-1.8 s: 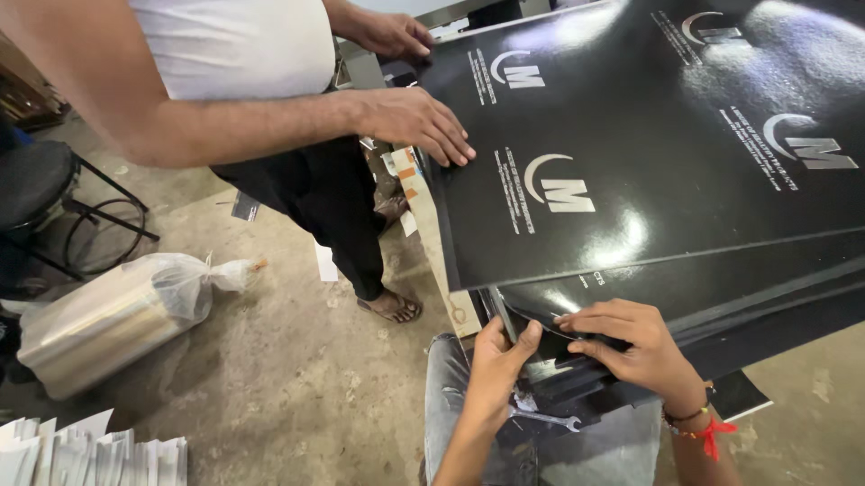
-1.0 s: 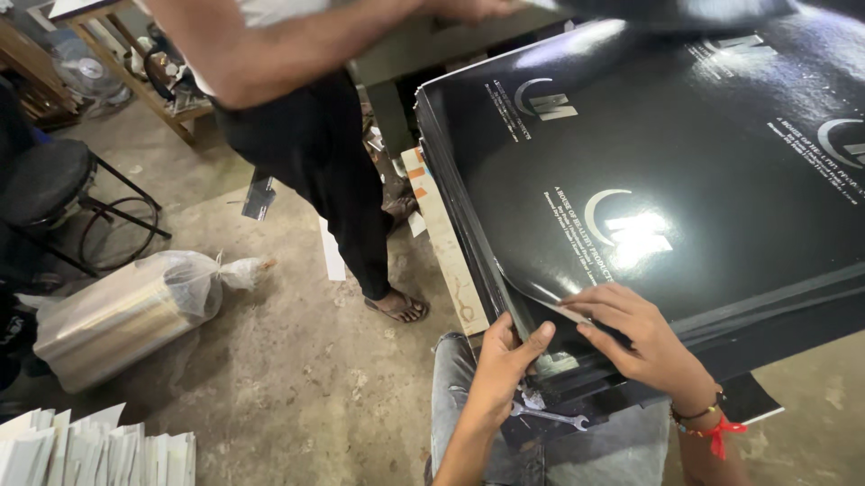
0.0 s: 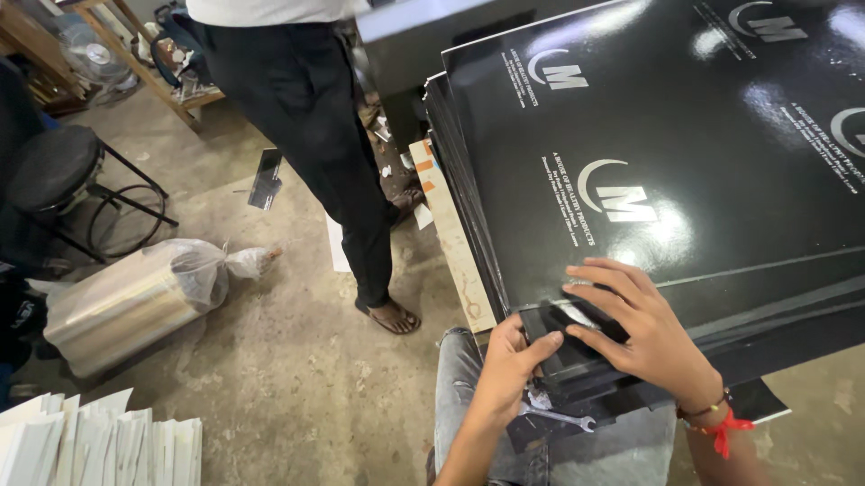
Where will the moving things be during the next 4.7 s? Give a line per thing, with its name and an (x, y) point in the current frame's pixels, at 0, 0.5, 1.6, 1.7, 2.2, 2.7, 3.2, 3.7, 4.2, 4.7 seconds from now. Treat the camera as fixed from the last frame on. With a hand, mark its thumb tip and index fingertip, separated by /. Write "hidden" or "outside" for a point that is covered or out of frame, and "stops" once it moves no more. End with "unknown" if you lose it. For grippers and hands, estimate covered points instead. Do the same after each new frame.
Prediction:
glossy black printed sheet: (676, 135) (657, 135) hidden hidden hidden hidden hidden hidden hidden hidden
glossy black printed sheet: (689, 297) (685, 297) (668, 137) (685, 132) (660, 148) (656, 148) (656, 148) (656, 148) hidden hidden
glossy black printed sheet: hidden hidden (553, 242) (553, 242) (621, 270) (688, 298) (691, 280) (678, 238) (672, 164) (656, 168)
left hand: (561, 336)/(557, 322) (564, 329)/(556, 314) (550, 333)/(554, 326) (552, 333)/(554, 333) (554, 332)/(557, 321) (557, 323)/(555, 321) (541, 319)/(551, 314) (539, 328)/(548, 307) (539, 337)/(551, 306) (550, 341)/(552, 336)
right hand: (569, 332)/(565, 288) (583, 348)/(594, 314) (678, 238)/(674, 224) (669, 241)/(653, 224) (558, 316)/(550, 285) (595, 356)/(592, 309) (609, 312)/(620, 310) (618, 296)/(607, 282) (656, 265)/(650, 255) (541, 327)/(535, 292)

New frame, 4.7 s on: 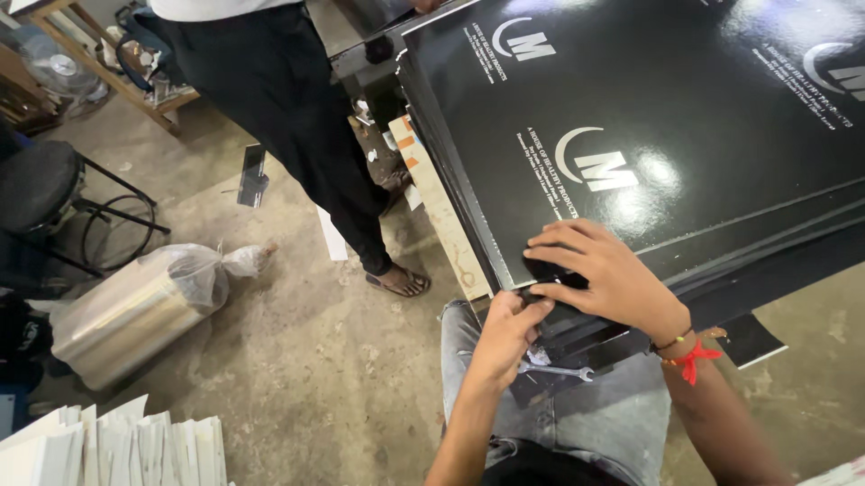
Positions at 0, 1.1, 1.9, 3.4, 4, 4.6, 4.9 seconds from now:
glossy black printed sheet: (642, 115) (624, 111) hidden hidden hidden hidden hidden
glossy black printed sheet: hidden (672, 227) (656, 109) (672, 86) (672, 86) hidden hidden
glossy black printed sheet: hidden hidden (546, 242) (689, 242) (699, 205) (716, 106) (642, 122)
glossy black printed sheet: hidden hidden hidden hidden hidden (569, 178) (596, 200)
left hand: (549, 304)/(552, 299) (542, 287)/(552, 278) (550, 301)/(552, 284) (529, 285)/(544, 287) (539, 295)/(540, 283) (549, 297)/(539, 298) (547, 295)/(546, 285)
right hand: (538, 290)/(529, 256) (588, 293)/(589, 276) (623, 207)/(605, 200) (606, 291)/(611, 273) (607, 287)/(589, 253) (674, 187)/(671, 176) (540, 280)/(531, 223)

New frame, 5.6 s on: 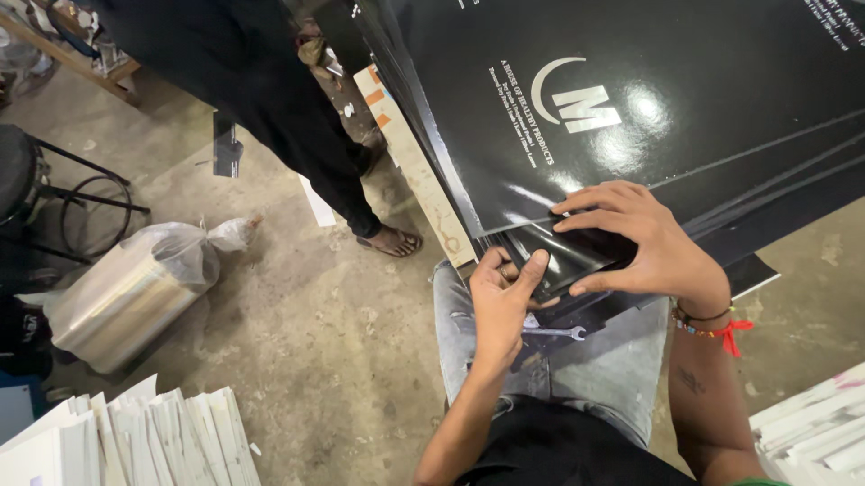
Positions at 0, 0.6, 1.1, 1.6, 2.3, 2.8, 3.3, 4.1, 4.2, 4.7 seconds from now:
glossy black printed sheet: (649, 203) (665, 187) (655, 131) (670, 63) outside hidden hidden hidden hidden hidden
glossy black printed sheet: hidden hidden hidden (537, 197) hidden hidden outside outside outside outside
glossy black printed sheet: hidden hidden hidden hidden hidden hidden hidden (535, 149) (535, 149) (690, 133)
left hand: (539, 253)/(533, 256) (537, 251)/(532, 258) (532, 252)/(535, 256) (538, 252)/(536, 263) (560, 242)/(551, 235) unknown
right hand: (575, 294)/(562, 230) (582, 259)/(579, 226) (605, 219)/(602, 206) (620, 179)/(599, 159) (523, 222)/(525, 206) unknown

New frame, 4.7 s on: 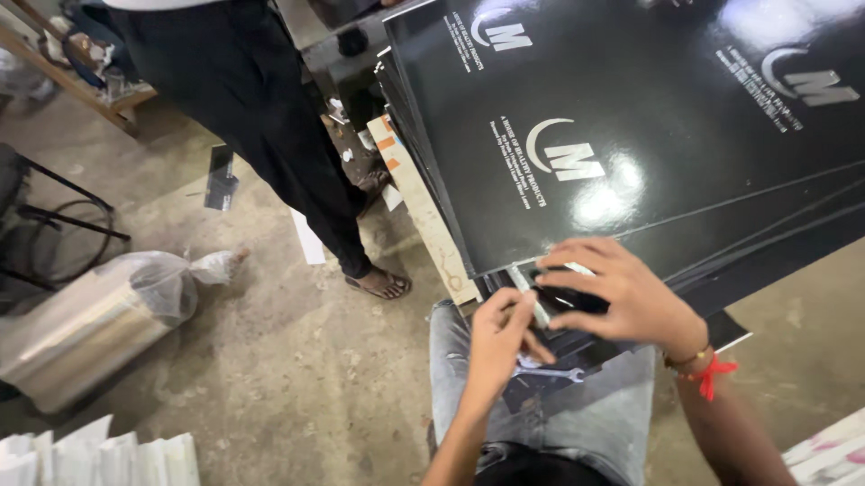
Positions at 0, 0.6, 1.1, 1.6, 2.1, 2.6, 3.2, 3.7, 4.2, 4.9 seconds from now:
glossy black printed sheet: (629, 101) (598, 149) (598, 149) hidden hidden hidden hidden hidden hidden hidden
glossy black printed sheet: (676, 240) (642, 239) (622, 221) (598, 172) (666, 110) (598, 117) (611, 68) (611, 68) (611, 68) hidden
glossy black printed sheet: hidden hidden hidden hidden (553, 190) (553, 190) (674, 236) (662, 220) (637, 148) (635, 101)
left hand: (524, 298)/(529, 313) (505, 302)/(501, 294) (517, 302)/(522, 271) (524, 296)/(526, 289) (540, 293)/(542, 290) (547, 294)/(550, 283) (551, 289)/(551, 279) (542, 285)/(550, 288) (549, 297)/(547, 286) (546, 300)/(541, 285)
right hand: (552, 323)/(540, 276) (549, 326)/(543, 283) (557, 300)/(551, 253) (576, 265)/(562, 251) (648, 186)/(649, 175) (548, 279)/(537, 243) (580, 322)/(559, 268) (591, 279)/(583, 254) (596, 259)/(594, 246) (559, 265)/(510, 246)

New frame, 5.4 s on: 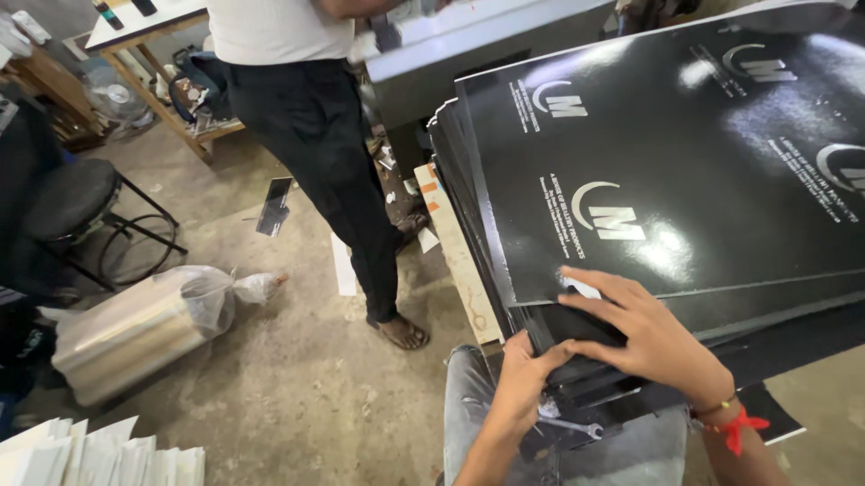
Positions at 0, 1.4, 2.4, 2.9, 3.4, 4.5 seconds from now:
glossy black printed sheet: (703, 311) (719, 281) (690, 168) (675, 156) (675, 156) hidden
glossy black printed sheet: hidden hidden hidden (714, 314) (705, 306) (717, 166)
left hand: (572, 345)/(573, 331) (557, 348)/(560, 335) (568, 348)/(569, 335) (577, 344)/(577, 335) (554, 327)/(566, 336) (554, 347)/(552, 337)
right hand: (574, 348)/(561, 298) (593, 335)/(581, 316) (572, 336)/(565, 316) (591, 373)/(589, 323) (596, 367)/(595, 326) (618, 292)/(594, 268)

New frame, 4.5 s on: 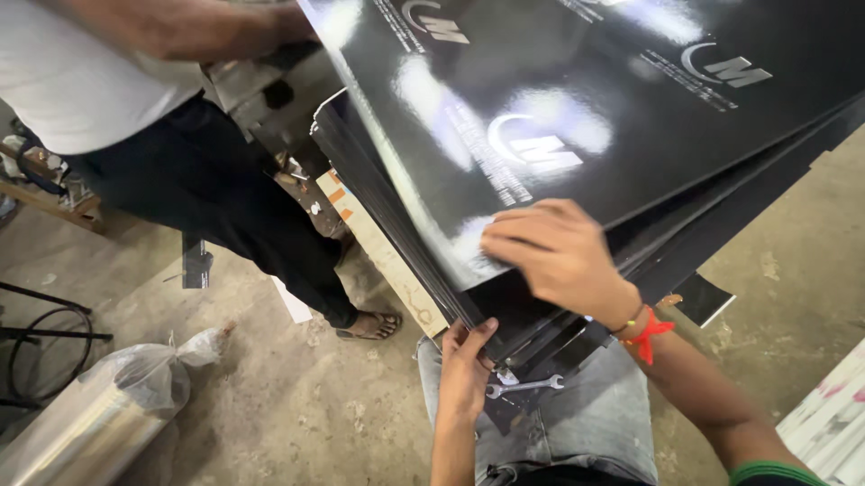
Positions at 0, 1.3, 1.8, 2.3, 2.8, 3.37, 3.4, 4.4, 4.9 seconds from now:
glossy black printed sheet: (568, 101) (559, 118) (559, 118) hidden hidden hidden hidden hidden hidden
glossy black printed sheet: (507, 304) (607, 234) (581, 216) (609, 247) (506, 169) (473, 161) (472, 161) (487, 142) (487, 142)
glossy black printed sheet: hidden hidden hidden hidden hidden (518, 325) (518, 325) (508, 303) (496, 173)
left hand: (491, 321)/(488, 311) (492, 316)/(496, 303) (492, 308)/(503, 297) (602, 294)/(618, 302) (503, 290)/(531, 300) (495, 324)/(497, 319) (494, 325)/(497, 319) (500, 322)/(499, 310) (503, 315)/(501, 305)
right hand: (519, 256)/(487, 242) (524, 341)/(505, 295) (531, 332)/(515, 286) (619, 327)/(611, 296) (592, 269)/(588, 257) (474, 301)/(456, 279) (472, 307)/(450, 283) (515, 318)/(506, 293) (545, 323)/(521, 278)

